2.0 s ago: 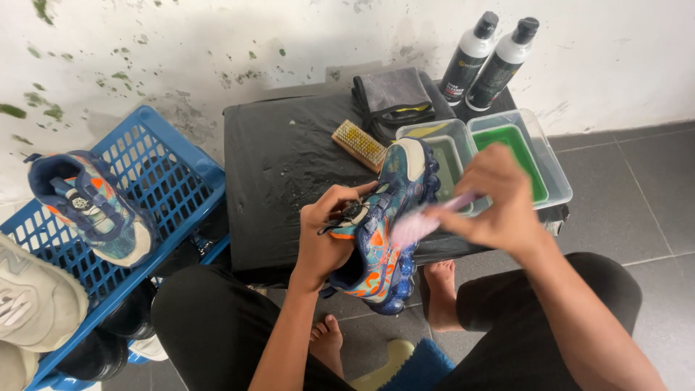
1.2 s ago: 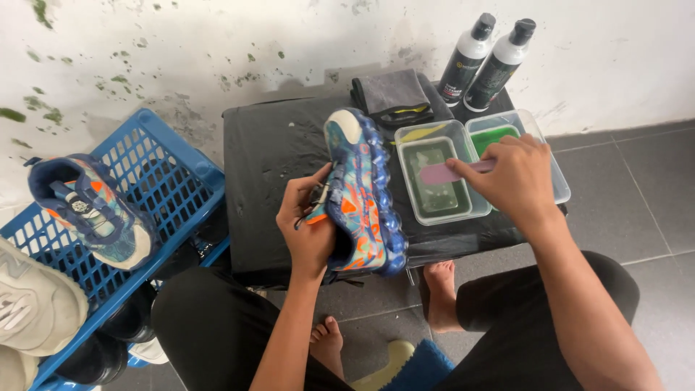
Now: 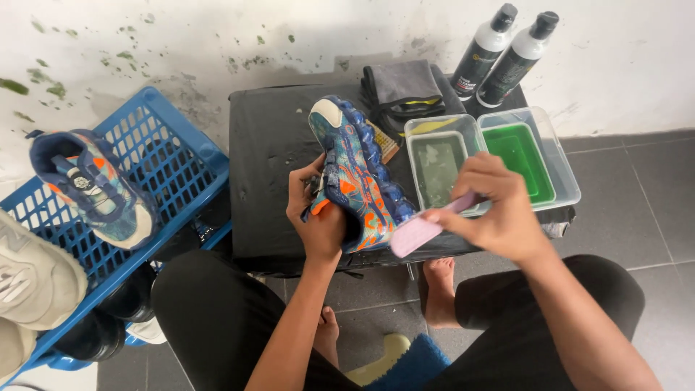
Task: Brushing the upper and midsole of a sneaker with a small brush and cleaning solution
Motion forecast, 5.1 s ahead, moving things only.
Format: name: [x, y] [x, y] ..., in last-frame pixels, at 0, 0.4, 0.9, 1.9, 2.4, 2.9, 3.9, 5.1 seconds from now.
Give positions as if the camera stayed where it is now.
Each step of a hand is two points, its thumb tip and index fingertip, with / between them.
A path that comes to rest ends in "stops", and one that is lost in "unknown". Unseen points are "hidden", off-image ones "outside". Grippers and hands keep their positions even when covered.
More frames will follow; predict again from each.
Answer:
blue and orange patterned sneaker: [355, 181] [371, 188] [381, 187] [390, 201] [395, 206] [401, 211] [399, 210] [393, 211]
small pink brush: [434, 223] [419, 237] [421, 209] [409, 253] [416, 238] [419, 217] [426, 224] [439, 196]
left hand: [341, 187]/[327, 162] [358, 183]/[346, 186] [366, 188]/[353, 185] [375, 197]/[366, 193] [383, 201]/[371, 195] [388, 199]/[376, 197] [386, 201]/[372, 198] [376, 200]/[365, 196]
right hand: [427, 220]/[457, 213] [403, 231]/[442, 222] [413, 200]/[445, 200] [392, 247]/[432, 235] [406, 227]/[439, 217] [413, 206]/[445, 202] [419, 208]/[450, 213] [444, 185]/[459, 198]

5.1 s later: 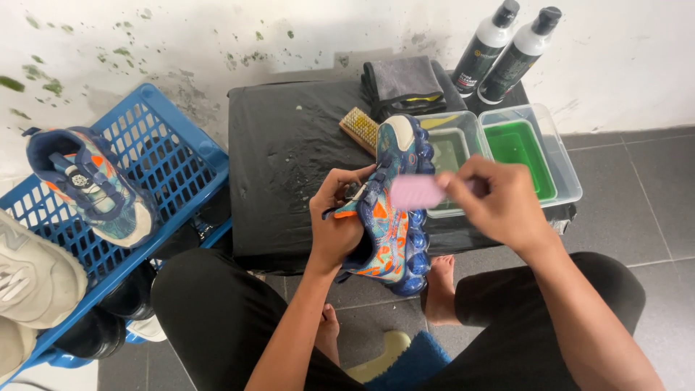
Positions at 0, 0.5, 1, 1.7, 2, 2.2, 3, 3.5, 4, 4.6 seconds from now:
blue and orange patterned sneaker: [391, 206] [392, 204] [392, 204] [388, 205] [390, 203] [387, 205] [388, 240] [388, 234] [388, 233] [391, 225]
small pink brush: [437, 191] [426, 221] [423, 231] [447, 168] [425, 218] [447, 170] [464, 185] [412, 244] [405, 250] [401, 259]
left hand: [374, 195]/[363, 192] [372, 195]/[360, 189] [373, 193]/[362, 190] [373, 196]/[361, 192] [372, 195]/[360, 192] [370, 195]/[359, 192] [382, 227]/[391, 200] [387, 219]/[375, 209] [385, 218]/[371, 208] [386, 213]/[375, 204]
right hand: [441, 180]/[457, 192] [429, 213]/[443, 213] [424, 222]/[443, 223] [454, 162]/[464, 178] [425, 213]/[440, 212] [450, 162]/[467, 178] [463, 180]/[491, 159] [408, 243]/[430, 213] [400, 249]/[420, 218] [394, 259]/[416, 226]

